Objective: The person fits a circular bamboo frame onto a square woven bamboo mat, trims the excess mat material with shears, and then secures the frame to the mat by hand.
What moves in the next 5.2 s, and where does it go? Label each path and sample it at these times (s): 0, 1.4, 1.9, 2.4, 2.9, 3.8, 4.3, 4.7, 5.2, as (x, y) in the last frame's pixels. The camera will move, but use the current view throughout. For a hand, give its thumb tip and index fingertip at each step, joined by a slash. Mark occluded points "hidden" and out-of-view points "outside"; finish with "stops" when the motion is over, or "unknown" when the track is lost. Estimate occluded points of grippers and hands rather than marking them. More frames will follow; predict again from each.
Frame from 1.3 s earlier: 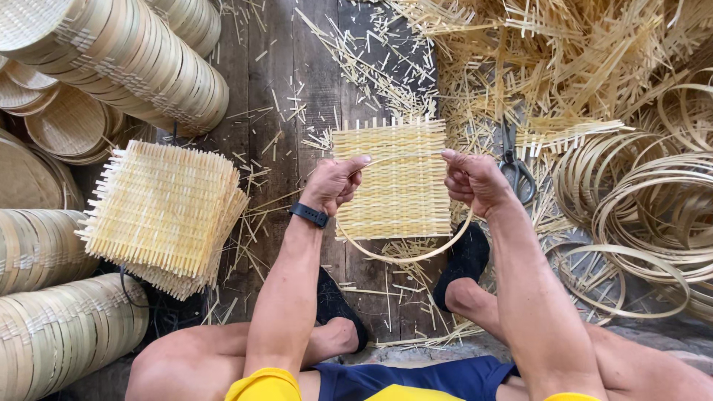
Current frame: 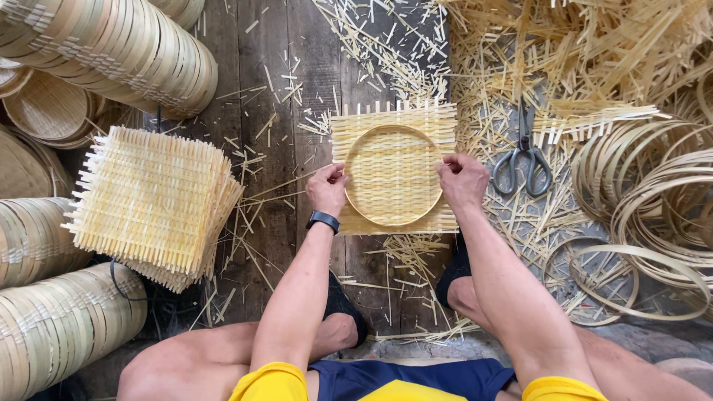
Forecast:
circular bamboo hoop: (393, 175) (393, 172) (391, 176) (401, 167) (393, 167) (390, 178) (411, 125) (391, 175) (396, 165)
woven bamboo mat: (393, 170) (393, 170) (393, 170) (401, 160) (393, 169) (390, 181) (413, 122) (388, 173) (393, 166)
large metal shears: (524, 150) (524, 150) (524, 150) (524, 150) (524, 150) (524, 150) (524, 150) (524, 150) (505, 173)
left hand: (346, 177)/(341, 163) (346, 175)/(341, 168) (345, 176)/(340, 171) (391, 122)/(388, 119) (389, 117)/(385, 121) (385, 122)/(378, 135) (405, 146)/(404, 119) (394, 212)/(383, 186) (419, 187)/(387, 134)
right hand: (439, 165)/(446, 159) (441, 165)/(447, 159) (429, 164)/(439, 156) (369, 209)/(367, 176) (400, 120)/(401, 112) (414, 124)/(420, 151) (605, 118)/(628, 144) (505, 192)/(522, 183) (491, 201)/(494, 197)

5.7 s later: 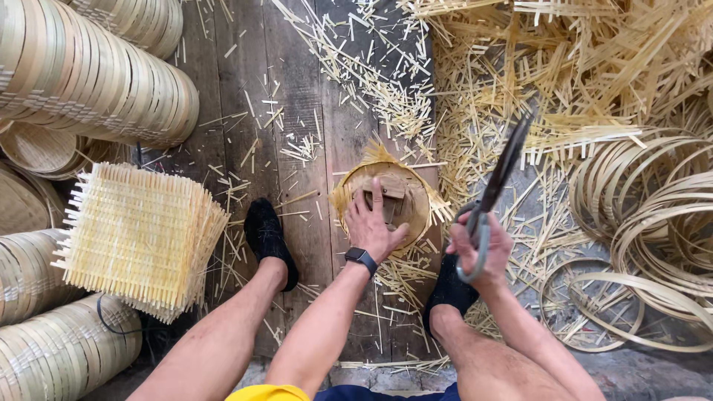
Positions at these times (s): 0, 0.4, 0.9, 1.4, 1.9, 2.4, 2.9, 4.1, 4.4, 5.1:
circular bamboo hoop: (383, 207) (386, 209) (386, 211) (390, 215) stops
woven bamboo mat: (383, 205) (386, 206) (386, 208) (390, 214) stops
large metal shears: (488, 200) (452, 206) (448, 206) (453, 200) (456, 199) (454, 197) (453, 197) (436, 191) (454, 197) (443, 195)
round wooden mold with block base: (384, 206) (388, 207) (387, 210) (391, 213) stops
left hand: (407, 226)/(374, 173) (390, 235)/(388, 178) (417, 210)/(374, 177) (419, 223)/(387, 182) (411, 240)/(407, 191) (415, 236)/(383, 184) (405, 243)/(390, 185) (417, 210)/(368, 188) (414, 224)/(380, 186) (407, 244)/(410, 200)
right hand: (451, 228)/(455, 224) (434, 227)/(447, 234) (456, 225)/(478, 215) (469, 209)/(481, 205) (476, 204)/(488, 201) (474, 204)/(484, 203) (473, 206)/(485, 200) (447, 210)/(468, 186) (467, 206)/(484, 199) (465, 204)/(480, 198)

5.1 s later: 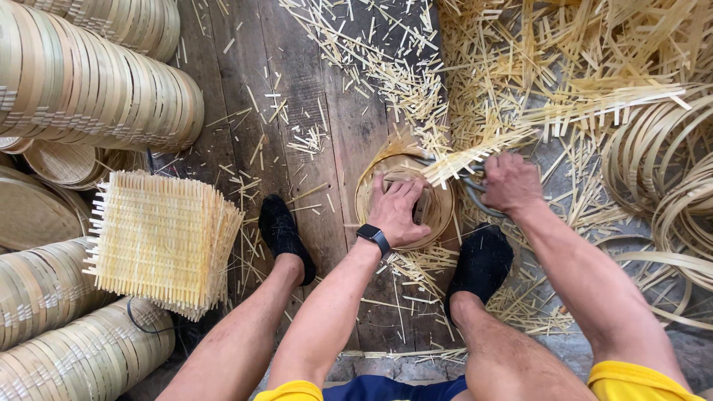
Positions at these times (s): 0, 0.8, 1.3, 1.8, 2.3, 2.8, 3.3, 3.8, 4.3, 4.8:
circular bamboo hoop: (405, 202) (407, 203) (408, 205) (409, 208) (421, 211) (417, 212) (417, 214) (417, 194) (412, 187) (413, 187)
woven bamboo mat: (405, 200) (407, 203) (408, 205) (409, 208) (421, 211) (417, 212) (417, 214) (417, 194) (412, 187) (413, 187)
large metal shears: (462, 172) (461, 176) (452, 172) (551, 141) (541, 146) stops
round wooden mold with block base: (407, 200) (409, 201) (410, 204) (407, 209) (416, 214) (413, 214) (413, 210) (414, 192) (410, 183) (410, 181)
left hand: (425, 227)/(425, 181) (434, 207)/(398, 170) (427, 227)/(423, 178) (402, 179)/(391, 156) (422, 164)/(411, 161) (370, 185)/(364, 190) (372, 199)/(369, 197) (391, 228)/(393, 224) (398, 237)/(385, 210) (384, 220)/(383, 204)
right hand: (486, 180)/(503, 172) (475, 181)/(495, 156) (481, 193)/(497, 166) (521, 173)/(562, 169) (457, 197)/(463, 201) (521, 163)/(516, 158) (459, 202)/(460, 206) (450, 211)/(451, 220) (446, 207)/(444, 217) (446, 208)/(442, 215)

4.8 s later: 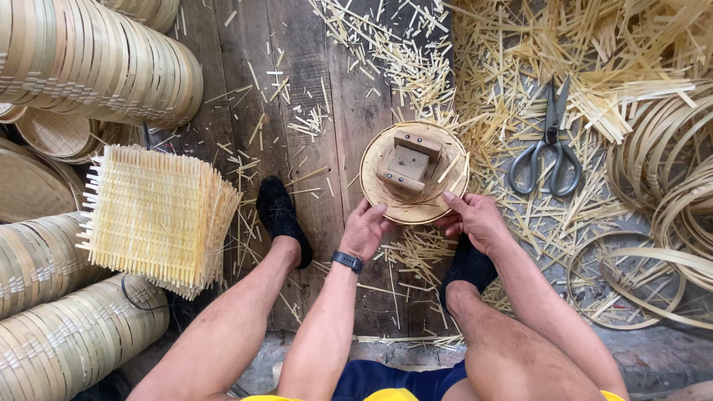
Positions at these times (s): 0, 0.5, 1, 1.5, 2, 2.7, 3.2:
circular bamboo hoop: (414, 173) (412, 173) (399, 174) (336, 91) outside hidden hidden
woven bamboo mat: (414, 173) (411, 173) (397, 173) (336, 91) outside hidden hidden
round wooden mold with block base: (411, 167) (425, 175) (421, 180) (475, 180) (405, 171) (395, 158) (395, 158)
left hand: (383, 205)/(382, 190) (393, 170)/(392, 159) (368, 165)/(369, 157) (295, 145)/(307, 142) (359, 166)/(355, 159) (198, 223)/(151, 210) (183, 227)/(155, 216)
right hand: (447, 195)/(441, 203) (413, 205)/(456, 160) (420, 209)/(453, 164) (484, 202)/(507, 168) (459, 165)/(429, 170) (453, 189)/(446, 189) (452, 185)/(447, 184)

